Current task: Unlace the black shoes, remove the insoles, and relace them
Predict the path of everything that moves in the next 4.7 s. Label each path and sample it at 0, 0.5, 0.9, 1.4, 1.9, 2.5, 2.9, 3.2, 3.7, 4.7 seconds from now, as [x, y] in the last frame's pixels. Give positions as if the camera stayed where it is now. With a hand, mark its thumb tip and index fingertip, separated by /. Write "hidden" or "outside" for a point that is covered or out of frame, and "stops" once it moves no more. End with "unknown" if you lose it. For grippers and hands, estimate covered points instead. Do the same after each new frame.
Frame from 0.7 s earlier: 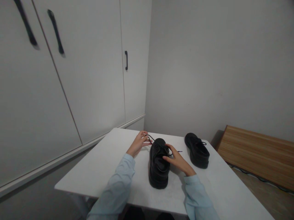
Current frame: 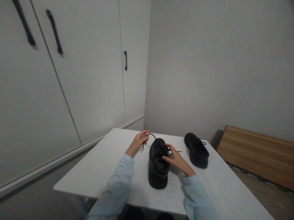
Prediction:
black shoelace: [153, 138] [159, 149] [160, 149] [161, 149] [161, 149] [162, 149] [163, 147] [163, 147] [165, 147] [167, 148]
left hand: [150, 137]/[150, 133] [155, 142]/[157, 144] [155, 143]/[156, 147] [156, 149]/[159, 145] [156, 149]/[159, 145] [156, 148]/[159, 144] [156, 148]/[159, 144] [156, 148]/[159, 144] [158, 155]/[159, 145] [157, 155]/[159, 145]
right hand: [163, 156]/[164, 145] [168, 147]/[165, 147] [168, 149]/[166, 148] [168, 149]/[167, 149] [167, 148]/[167, 150] [166, 147]/[167, 149] [166, 143]/[167, 146] [166, 142]/[166, 145] [168, 142]/[168, 142] [168, 149]/[169, 149]

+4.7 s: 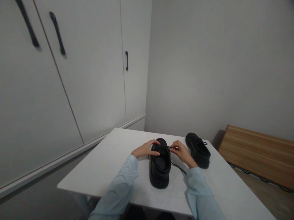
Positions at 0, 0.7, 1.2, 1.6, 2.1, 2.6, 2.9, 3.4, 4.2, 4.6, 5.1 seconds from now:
black shoelace: [169, 148] [171, 146] [171, 146] [171, 147] [172, 145] [173, 142] [172, 151] [166, 150] [164, 147] [163, 146] [158, 145]
left hand: [159, 155]/[161, 145] [159, 155]/[160, 145] [159, 155]/[160, 145] [159, 155]/[160, 145] [158, 155]/[160, 145] [159, 155]/[160, 145] [158, 146]/[158, 143] [157, 147]/[156, 147] [158, 142]/[156, 142] [157, 143]/[155, 137] [157, 146]/[155, 142]
right hand: [169, 149]/[170, 149] [179, 144]/[178, 146] [178, 142]/[178, 144] [171, 150]/[171, 151] [178, 144]/[179, 147] [181, 141]/[181, 142] [174, 144]/[174, 139] [166, 155]/[165, 144] stops

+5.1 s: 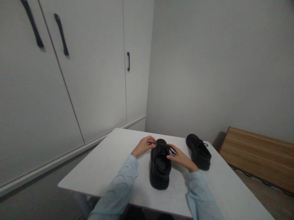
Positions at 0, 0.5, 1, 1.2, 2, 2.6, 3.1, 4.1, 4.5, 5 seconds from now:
black shoelace: [159, 145] [157, 145] [154, 140] [153, 140] [150, 135] [164, 141] [169, 144] [174, 151] [174, 152] [169, 149]
left hand: [157, 147]/[155, 142] [155, 149]/[155, 145] [151, 137]/[149, 136] [150, 136]/[148, 134] [147, 134]/[146, 131] [159, 142]/[160, 141] [163, 145]/[163, 143] [155, 146]/[155, 146] stops
right hand: [167, 156]/[166, 144] [167, 156]/[166, 145] [168, 157]/[166, 145] [168, 157]/[166, 145] [168, 157]/[166, 145] [165, 151]/[165, 138] [170, 144]/[166, 143] [178, 143]/[176, 143] [175, 151]/[173, 149] [164, 153]/[161, 145]

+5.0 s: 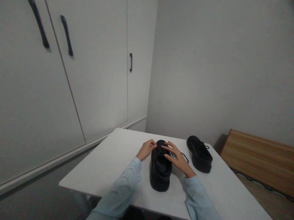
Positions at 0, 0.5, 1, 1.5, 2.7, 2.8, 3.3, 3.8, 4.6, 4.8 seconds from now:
black shoelace: [170, 150] [159, 142] [158, 148] [154, 145] [155, 143] [154, 148] [151, 142] [146, 131] [153, 135] [150, 145]
left hand: [156, 146]/[156, 146] [155, 139]/[154, 141] [158, 148]/[157, 148] [151, 145]/[152, 145] [156, 147]/[155, 141] [154, 151]/[153, 147] [149, 137]/[147, 141] [142, 123]/[145, 124] [156, 127]/[155, 130] [158, 140]/[156, 138]
right hand: [165, 155]/[162, 147] [163, 156]/[160, 151] [163, 157]/[160, 153] [164, 157]/[161, 154] [164, 157]/[161, 155] [164, 157]/[161, 155] [165, 157]/[161, 154] [166, 156]/[161, 152] [168, 155]/[164, 148] [169, 153]/[166, 148]

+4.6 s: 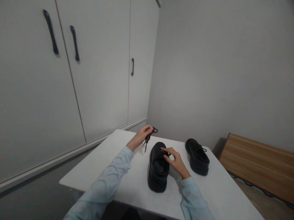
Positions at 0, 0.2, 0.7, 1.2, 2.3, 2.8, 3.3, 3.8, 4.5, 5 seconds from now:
black shoelace: [149, 136] [146, 145] [127, 140] [120, 142] stops
left hand: [153, 129]/[152, 131] [155, 141]/[154, 139] [134, 140]/[136, 141] [148, 142]/[150, 142] [166, 170]/[167, 171] [162, 170]/[164, 169] unknown

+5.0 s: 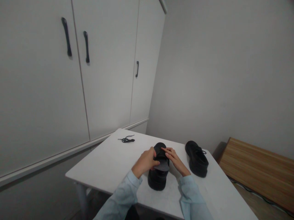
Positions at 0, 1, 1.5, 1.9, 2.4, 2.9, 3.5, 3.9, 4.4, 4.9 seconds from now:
black shoe: [158, 167] [158, 170] [158, 167] [158, 166] [158, 166] [158, 166] [159, 163] [159, 162] [153, 155] [135, 140]
gray insole: [162, 164] [164, 155] [151, 149] [133, 141] [131, 143] [133, 139] [131, 144] [131, 144] [131, 144] hidden
left hand: [159, 164]/[157, 156] [161, 152]/[158, 146] [147, 146]/[146, 147] [129, 140]/[129, 140] [126, 145]/[124, 144] [137, 144]/[138, 141] [168, 182]/[168, 169] [163, 176]/[167, 171] [152, 165]/[157, 160] [133, 148]/[136, 145]
right hand: [166, 153]/[162, 148] [175, 148]/[167, 146] [167, 153]/[164, 150] [167, 153]/[164, 150] [167, 153]/[164, 150] [167, 153]/[164, 150] [168, 153]/[165, 150] [170, 151]/[168, 150] [169, 159]/[166, 157] [169, 160]/[166, 158]

